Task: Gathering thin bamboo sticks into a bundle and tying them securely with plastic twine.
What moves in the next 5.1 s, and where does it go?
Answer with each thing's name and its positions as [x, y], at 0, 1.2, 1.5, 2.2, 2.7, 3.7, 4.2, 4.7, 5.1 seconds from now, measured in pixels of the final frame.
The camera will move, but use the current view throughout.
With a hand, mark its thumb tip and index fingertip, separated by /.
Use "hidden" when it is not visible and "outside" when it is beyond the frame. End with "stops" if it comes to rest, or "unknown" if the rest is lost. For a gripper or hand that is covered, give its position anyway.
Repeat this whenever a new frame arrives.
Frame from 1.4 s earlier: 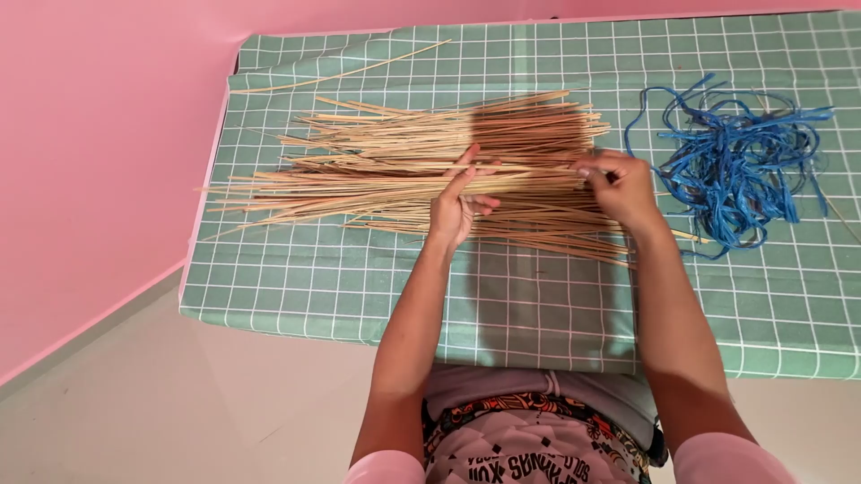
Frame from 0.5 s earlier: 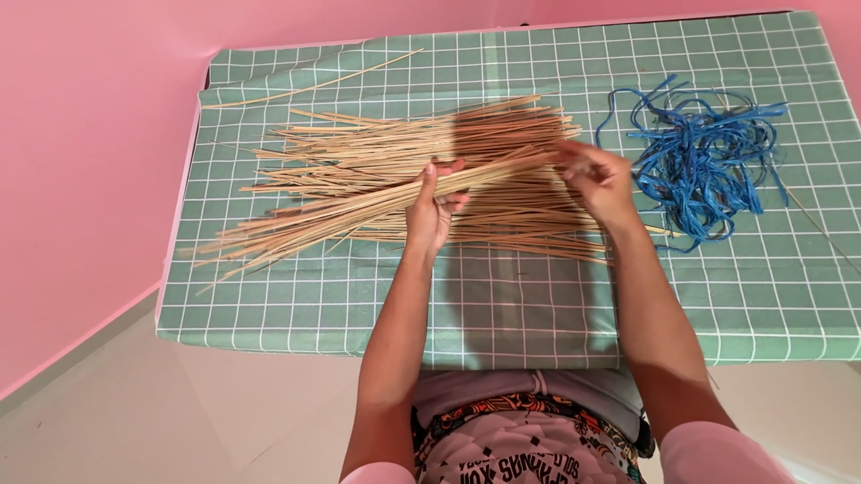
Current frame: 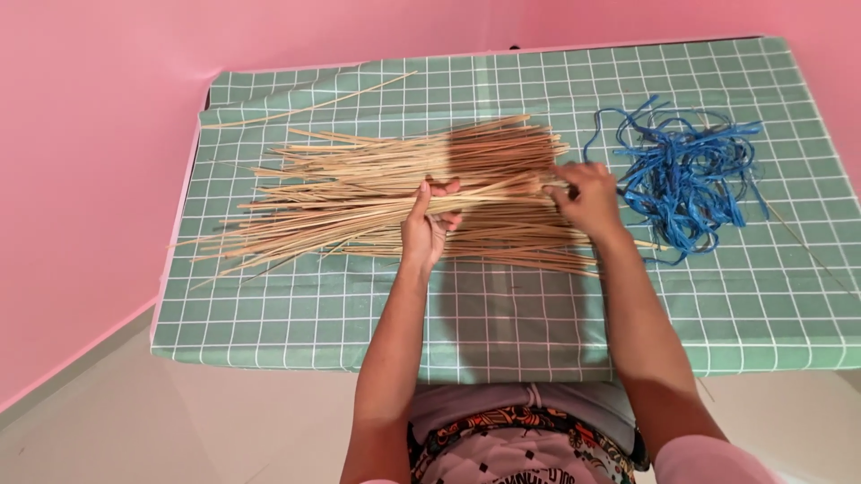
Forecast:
left hand: [419, 184]/[439, 195] [441, 190]/[445, 170] [446, 193]/[453, 189] [419, 179]/[439, 191] [419, 181]/[441, 176] [425, 182]/[446, 189] [417, 180]/[437, 189] [411, 181]/[434, 191] [420, 183]/[441, 191]
right hand: [546, 190]/[547, 172] [565, 173]/[568, 168] [544, 184]/[549, 181] [572, 164]/[585, 144] [623, 149]/[633, 137] [554, 167]/[565, 155] [571, 162]/[569, 157] [547, 198]/[553, 184] [553, 181]/[566, 167]

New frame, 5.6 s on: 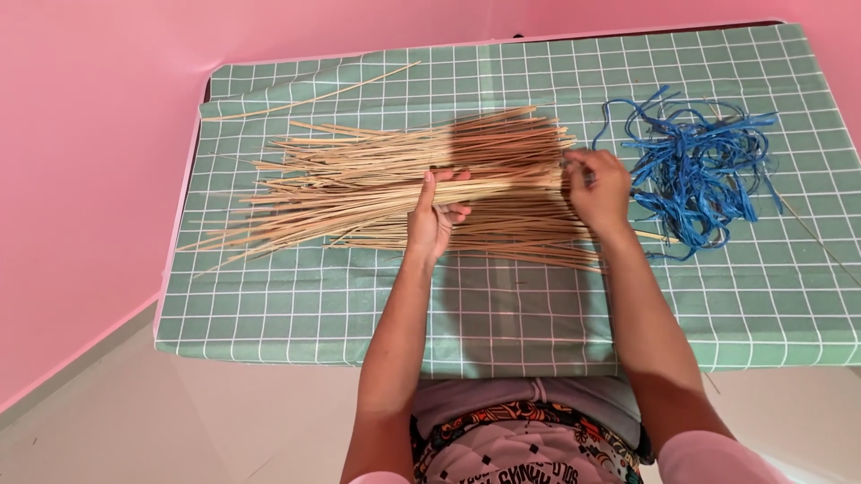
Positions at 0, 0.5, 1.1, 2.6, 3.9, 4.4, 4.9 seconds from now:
left hand: [424, 174]/[447, 176] [424, 173]/[449, 169] [419, 175]/[444, 163] [433, 178]/[452, 171] [414, 177]/[436, 190] [419, 176]/[442, 183] [427, 180]/[447, 167]
right hand: [568, 166]/[564, 156] [559, 180]/[556, 179] [642, 136]/[649, 138] [551, 159]/[554, 161] [552, 190]/[549, 189] [565, 162]/[561, 165] [645, 138]/[666, 138]

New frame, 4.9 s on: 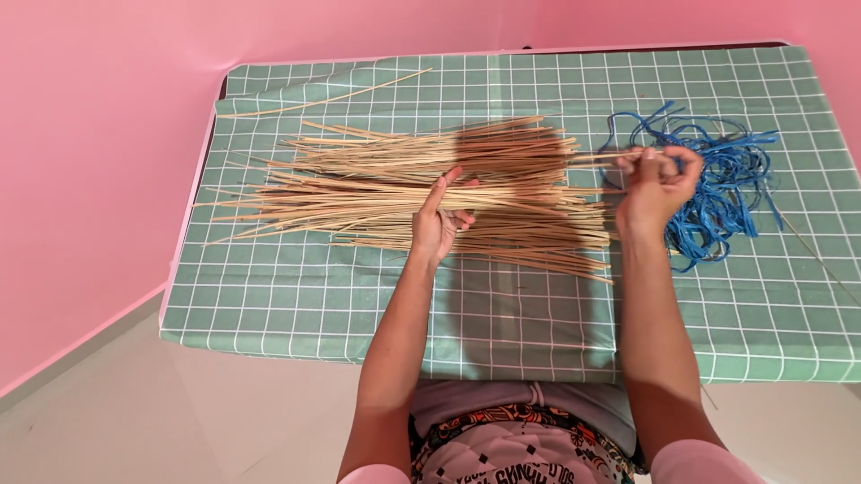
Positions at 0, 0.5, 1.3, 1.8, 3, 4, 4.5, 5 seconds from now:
left hand: [437, 181]/[457, 170] [437, 179]/[457, 166] [430, 178]/[444, 157] [425, 178]/[450, 184] [430, 177]/[454, 187] [429, 177]/[453, 190] [442, 181]/[455, 164] [442, 182]/[459, 176]
right hand: [654, 149]/[674, 149] [693, 151]/[708, 160] [618, 157]/[631, 154] [554, 188]/[562, 181] [556, 198]/[559, 172] [575, 176]/[571, 172] [590, 167]/[564, 167] [566, 174]/[561, 177]

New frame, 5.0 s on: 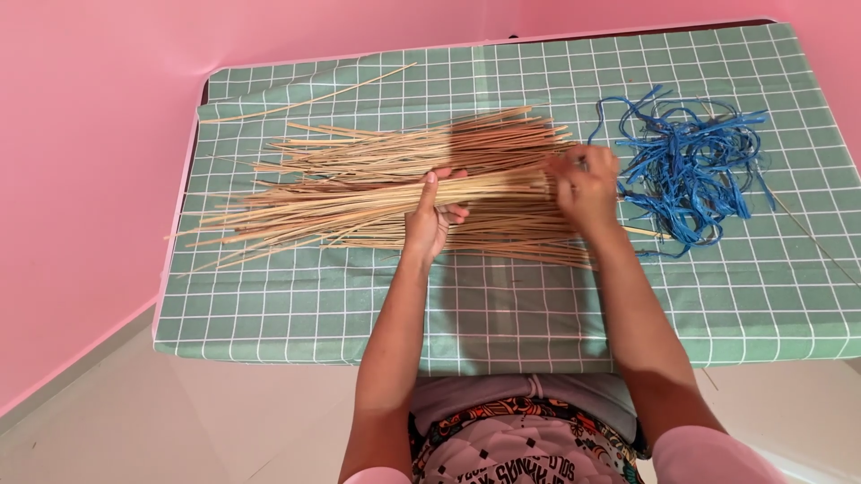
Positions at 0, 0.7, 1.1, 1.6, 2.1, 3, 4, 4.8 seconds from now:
right hand: [552, 163]/[548, 166] [582, 159]/[597, 120] [555, 192]/[554, 138] [544, 184]/[541, 174] [547, 171]/[545, 172] [535, 174]/[533, 180] [587, 151]/[607, 120] [547, 180]/[543, 145]

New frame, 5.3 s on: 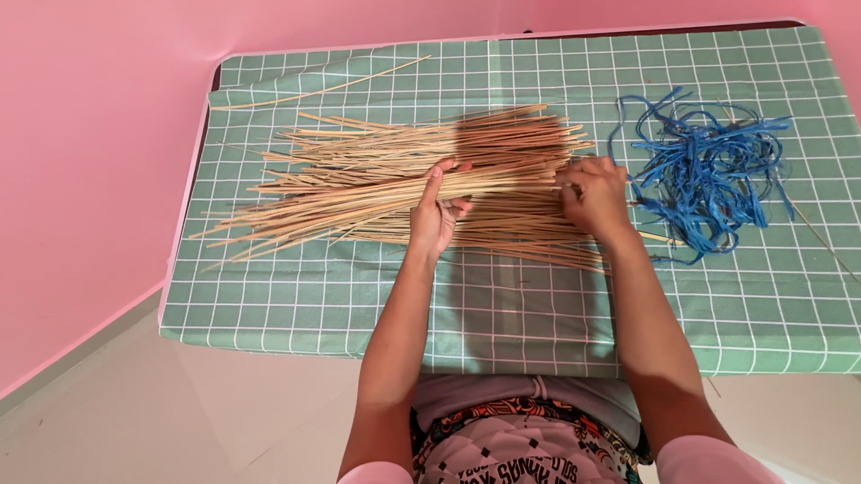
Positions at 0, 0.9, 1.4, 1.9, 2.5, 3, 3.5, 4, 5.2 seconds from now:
left hand: [435, 170]/[448, 162] [447, 176]/[458, 161] [444, 174]/[458, 156] [446, 173]/[455, 156] [441, 170]/[459, 170] [425, 168]/[444, 162] [426, 171]/[443, 168] [425, 170]/[444, 181] [397, 151]/[428, 159]
right hand: [563, 186]/[553, 186] [614, 144]/[606, 146] [624, 149]/[623, 141] [558, 169]/[554, 170] [539, 176]/[531, 177] [578, 176]/[591, 123] [546, 182]/[538, 146] [540, 169]/[546, 167] [533, 226]/[550, 158]

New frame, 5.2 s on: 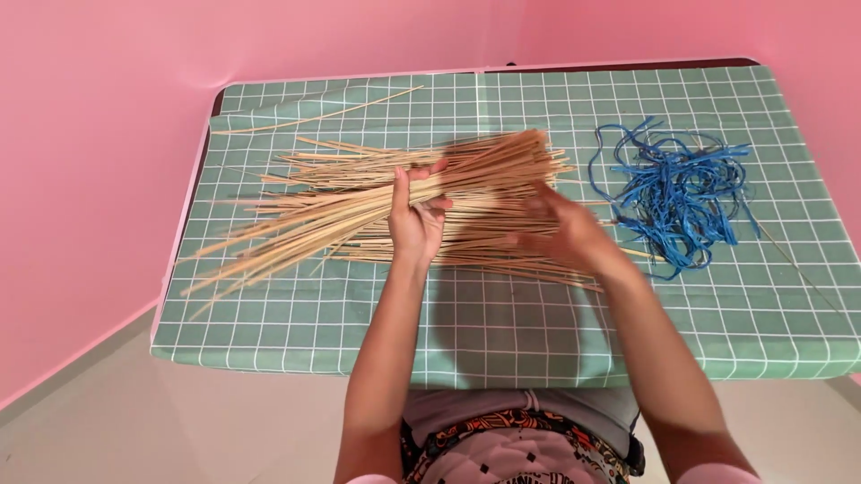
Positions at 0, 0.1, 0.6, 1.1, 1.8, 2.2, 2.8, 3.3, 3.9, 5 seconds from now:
bundle of thin bamboo sticks: [371, 206] [383, 205] [395, 225] [434, 210] [430, 227] [426, 228] [431, 228] [442, 229] [401, 223] [369, 238]
blue plastic twine: [675, 191] [675, 191] [675, 191] [675, 191] [675, 191] [675, 191] [675, 191] [675, 191] [675, 191] [704, 179]
left hand: [391, 171]/[421, 179] [412, 174]/[443, 182] [420, 192]/[449, 188] [456, 181]/[458, 216] [489, 188]/[524, 198] [510, 207]/[518, 192] [487, 197]/[509, 194] [513, 211]/[521, 199] [467, 201]/[472, 182] [487, 221]/[497, 218]
right hand: [523, 243]/[537, 179] [501, 237]/[524, 181] [595, 164]/[567, 187] [653, 196]/[587, 193] [635, 194]/[595, 208] [631, 197]/[592, 209] [637, 197]/[593, 212] [650, 203]/[603, 216] [601, 168]/[593, 164] [552, 161]/[543, 154]

